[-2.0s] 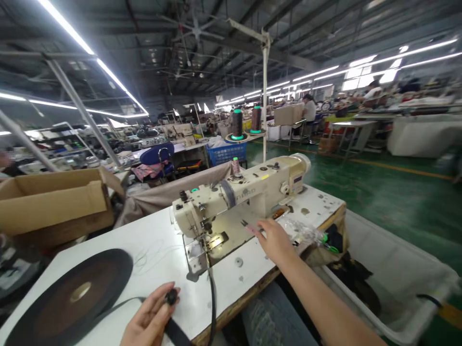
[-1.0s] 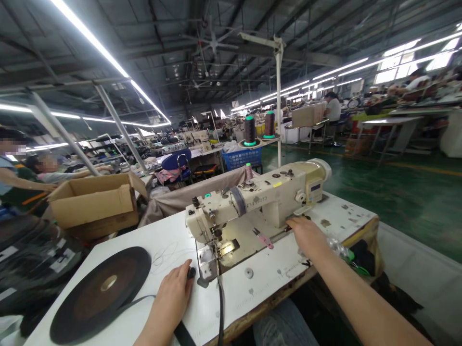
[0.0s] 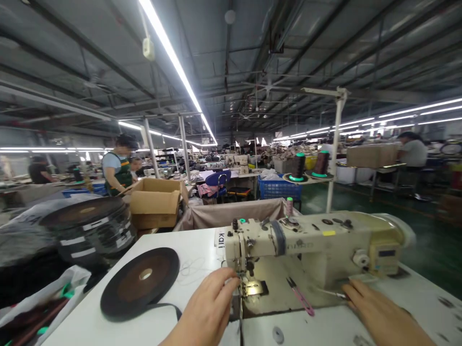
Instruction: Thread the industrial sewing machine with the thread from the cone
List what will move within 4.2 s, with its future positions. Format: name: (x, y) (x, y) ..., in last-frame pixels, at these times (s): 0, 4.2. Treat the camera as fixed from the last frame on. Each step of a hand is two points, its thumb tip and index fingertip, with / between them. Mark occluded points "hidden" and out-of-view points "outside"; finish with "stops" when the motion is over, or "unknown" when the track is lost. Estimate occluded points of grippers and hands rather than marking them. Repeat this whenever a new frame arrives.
left hand: (221, 297)/(240, 281) (293, 222)/(296, 217)

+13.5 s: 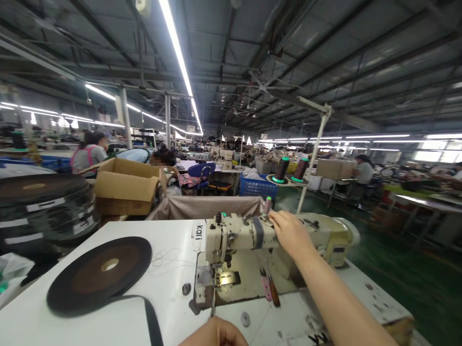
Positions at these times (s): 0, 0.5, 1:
thin sewing thread: (269, 216) (275, 214) (284, 240)
right hand: (272, 218)/(269, 216) (281, 222)/(271, 211) (288, 241)/(287, 243)

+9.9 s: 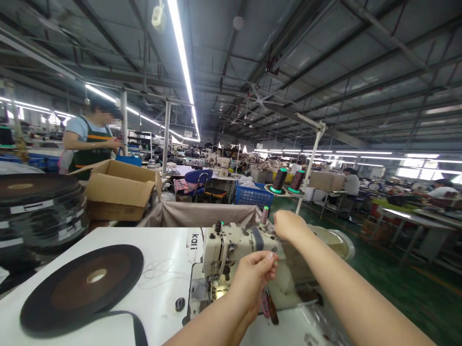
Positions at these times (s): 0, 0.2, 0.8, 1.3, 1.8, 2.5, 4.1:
small metal bobbin: hidden hidden hidden hidden (267, 257) (267, 260) (269, 243)
thin sewing thread: (274, 229) (266, 223) (278, 230) (271, 217) (264, 217) (266, 219) (270, 226)
right hand: (273, 225)/(274, 226) (270, 225)/(270, 226) (278, 228)/(280, 233) (278, 219)/(274, 224) (275, 218)/(269, 222) (274, 220)/(270, 224) (275, 221)/(274, 230)

